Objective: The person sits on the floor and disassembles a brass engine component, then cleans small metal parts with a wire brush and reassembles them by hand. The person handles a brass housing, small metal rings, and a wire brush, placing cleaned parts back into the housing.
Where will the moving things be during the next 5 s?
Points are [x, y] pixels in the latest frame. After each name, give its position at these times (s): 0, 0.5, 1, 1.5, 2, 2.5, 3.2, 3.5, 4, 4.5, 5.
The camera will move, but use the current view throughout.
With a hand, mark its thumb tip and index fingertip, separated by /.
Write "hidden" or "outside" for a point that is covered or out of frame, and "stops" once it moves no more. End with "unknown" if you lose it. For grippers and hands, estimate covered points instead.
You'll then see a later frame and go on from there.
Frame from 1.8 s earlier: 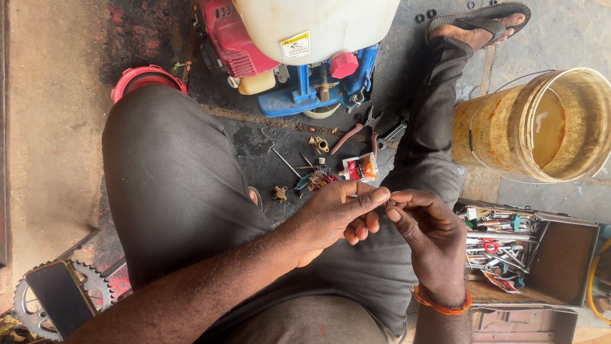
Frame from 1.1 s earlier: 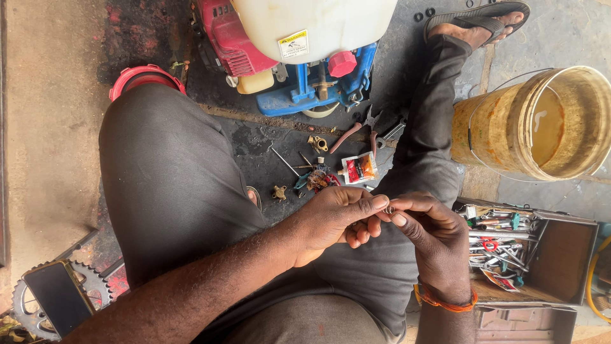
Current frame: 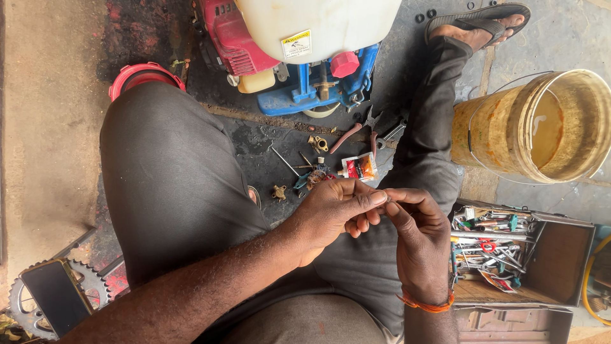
left hand: [380, 194]/[378, 211] [378, 194]/[377, 208] [378, 194]/[382, 218] [380, 191]/[380, 222] [378, 188]/[375, 223] [385, 192]/[385, 218] [386, 197]/[385, 220] [383, 195]/[383, 222] stops
right hand: [392, 207]/[390, 196] [389, 209]/[388, 196] [390, 208]/[389, 198] [391, 214]/[392, 200] [390, 216]/[390, 200] [397, 214]/[399, 204] [392, 216]/[400, 205] [396, 220]/[401, 211] [393, 219]/[397, 206] [399, 213]/[403, 206] [395, 219]/[398, 206]

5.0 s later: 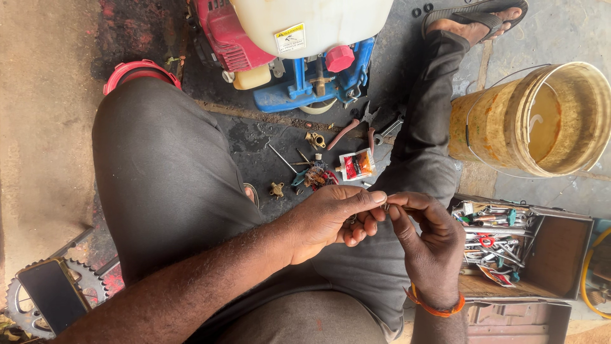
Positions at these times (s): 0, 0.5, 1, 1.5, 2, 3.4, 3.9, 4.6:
left hand: [379, 193]/[379, 221] [378, 188]/[377, 220] [379, 190]/[375, 220] [382, 201]/[380, 221] [385, 214]/[386, 218] [382, 205]/[387, 213] stops
right hand: [392, 214]/[395, 201] [386, 221]/[395, 208] [390, 216]/[395, 205] [391, 222]/[395, 212] [393, 221]/[398, 211] [393, 213]/[397, 204] [389, 219]/[396, 207] [385, 230]/[403, 208]

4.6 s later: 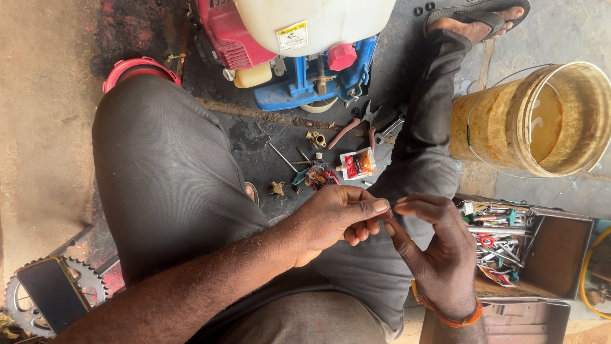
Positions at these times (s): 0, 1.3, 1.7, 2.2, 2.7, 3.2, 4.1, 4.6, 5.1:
thin coiled wire spring: [390, 211] [383, 219] [390, 212] [405, 211] [448, 211] [388, 217] [374, 202] [370, 200] [379, 201]
left hand: [384, 202]/[383, 221] [383, 202]/[378, 227] [384, 201]/[384, 222] [367, 182]/[384, 201] [375, 194]/[382, 206] [384, 210]/[384, 209] [369, 192]/[370, 193] [365, 191]/[364, 192] [369, 195]/[370, 197]
right hand: [387, 230]/[405, 208] [390, 236]/[393, 220] [396, 228]/[404, 205] [413, 234]/[418, 216] [449, 221]/[452, 207] [386, 230]/[394, 211] [381, 213]/[385, 201] [379, 210]/[382, 201] [390, 207]/[395, 201]

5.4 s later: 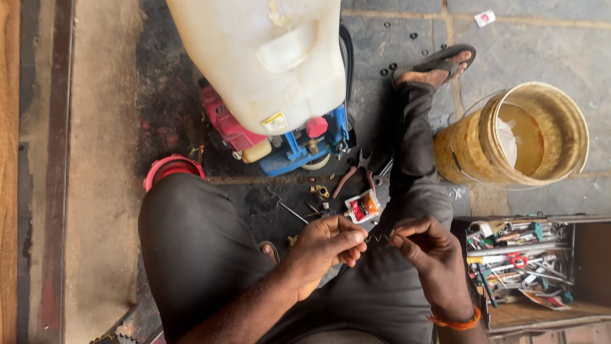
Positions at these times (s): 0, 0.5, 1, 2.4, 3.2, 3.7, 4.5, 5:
thin coiled wire spring: [378, 238] [383, 236] [383, 234] [374, 224] [357, 229] hidden hidden hidden
left hand: [358, 235]/[361, 237] [361, 235]/[361, 238] [362, 232]/[362, 236] [345, 211]/[355, 222] [346, 210]/[353, 220] [339, 204]/[347, 216] [339, 201]/[354, 206] [330, 197]/[353, 200]
right hand: [397, 243]/[400, 236] [406, 234]/[410, 230] [410, 231]/[413, 227] [391, 239]/[385, 224] [364, 245]/[360, 235] [443, 185]/[441, 188] [386, 228]/[388, 203] [367, 224]/[366, 205]

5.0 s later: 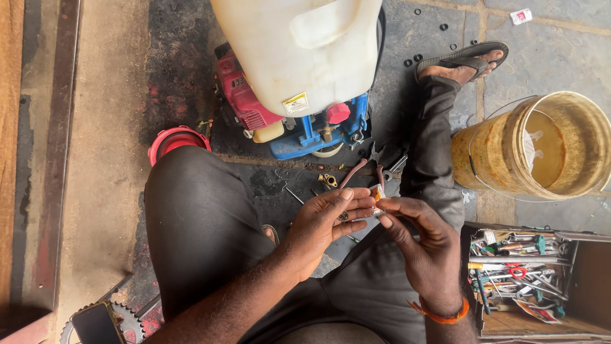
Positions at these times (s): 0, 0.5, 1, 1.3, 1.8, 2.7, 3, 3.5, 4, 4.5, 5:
small silver valve seat ring: [343, 217] [335, 222] [334, 222] [336, 225] [336, 227] [339, 231] [334, 219] [336, 222] [373, 214] [371, 217] [369, 212]
small metal valve cage: hidden [345, 220] [351, 223] [363, 220] [363, 204] [368, 211] [360, 194] [362, 201] [364, 207] stops
left hand: [346, 190]/[368, 195] [341, 186]/[371, 192] [336, 182]/[370, 190] [347, 188]/[374, 194] [351, 199]/[374, 194] [359, 200]/[389, 199] [351, 194]/[370, 185] [353, 201]/[373, 189] [361, 209]/[376, 191] [360, 212]/[378, 195] [362, 211]/[380, 195]
right hand: [382, 223]/[384, 203] [352, 234]/[350, 214] [350, 239]/[351, 216] [357, 233]/[365, 209] [368, 226]/[384, 201] [411, 200]/[379, 198] [355, 236]/[365, 219] [340, 243]/[344, 229] [385, 219]/[378, 206] [383, 220]/[376, 208] [378, 219]/[375, 206]

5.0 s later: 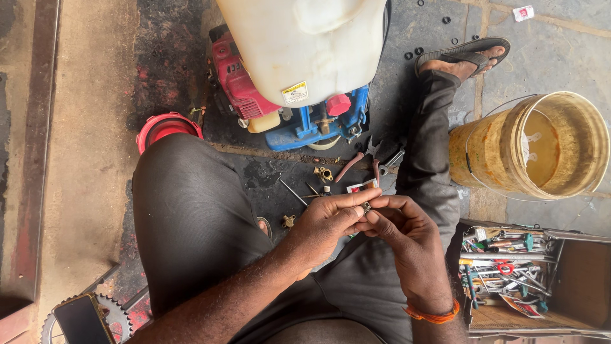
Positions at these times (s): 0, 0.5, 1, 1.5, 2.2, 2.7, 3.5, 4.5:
small silver valve seat ring: [367, 208] [366, 205] [366, 202] [352, 196] [349, 194] [326, 174] hidden hidden
small metal valve cage: [366, 205] [365, 204] [364, 203] [351, 197] [348, 195] hidden hidden hidden
left hand: [360, 208]/[378, 191] [362, 205]/[377, 193] [364, 207]/[375, 202] [346, 190]/[364, 199] [346, 196]/[359, 197] [309, 166]/[330, 180] [124, 131]/[140, 125] [165, 64]/[186, 68]
right hand: [376, 216]/[373, 202] [371, 212]/[370, 203] [374, 208]/[372, 201] [362, 222]/[365, 208] [357, 210]/[357, 195] [332, 189]/[327, 173] [219, 222]/[208, 176] [195, 183]/[201, 178]

